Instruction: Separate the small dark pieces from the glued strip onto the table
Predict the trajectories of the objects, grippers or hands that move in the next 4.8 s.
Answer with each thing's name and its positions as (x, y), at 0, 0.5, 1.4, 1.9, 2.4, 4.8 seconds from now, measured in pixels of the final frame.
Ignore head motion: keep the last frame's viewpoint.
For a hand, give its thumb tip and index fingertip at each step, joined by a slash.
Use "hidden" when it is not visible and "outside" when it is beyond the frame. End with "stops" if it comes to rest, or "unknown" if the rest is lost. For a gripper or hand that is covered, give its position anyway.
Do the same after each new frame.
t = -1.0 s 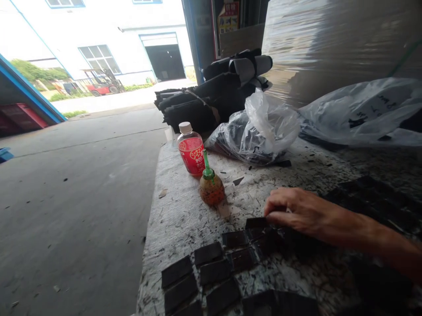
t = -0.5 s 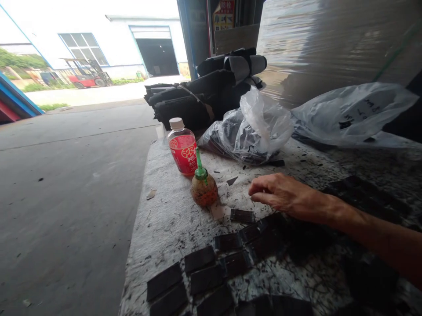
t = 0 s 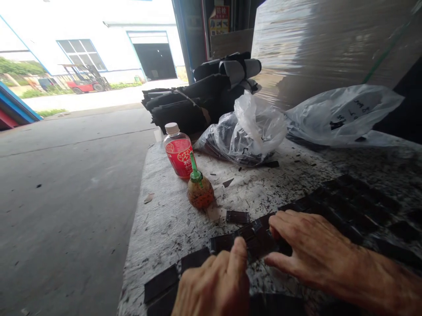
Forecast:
small dark ridged rectangular piece: (237, 217) (239, 217) (238, 216) (234, 210) (230, 208) (230, 210)
small dark rectangular piece: hidden (264, 237) (278, 221) (256, 201) (253, 194) (255, 195)
left hand: (224, 257)/(238, 231) (225, 219)/(229, 214) (221, 220)/(226, 225) (221, 219)/(223, 226) (216, 216)/(220, 218) unknown
right hand: (276, 250)/(275, 239) (280, 247)/(277, 240) (299, 230)/(296, 227) (269, 206)/(268, 200) (264, 195)/(263, 191) (289, 221)/(274, 225)

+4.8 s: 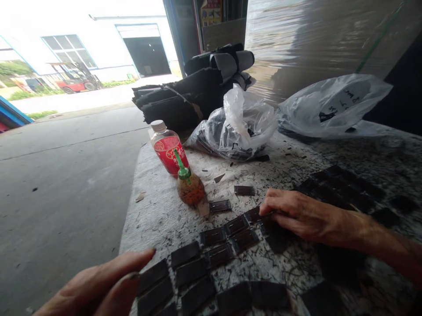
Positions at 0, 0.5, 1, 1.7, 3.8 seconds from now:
right hand: (275, 215)/(261, 219) (273, 204)/(259, 209) (278, 208)/(261, 212) (309, 175)/(297, 175) (253, 234)/(254, 240)

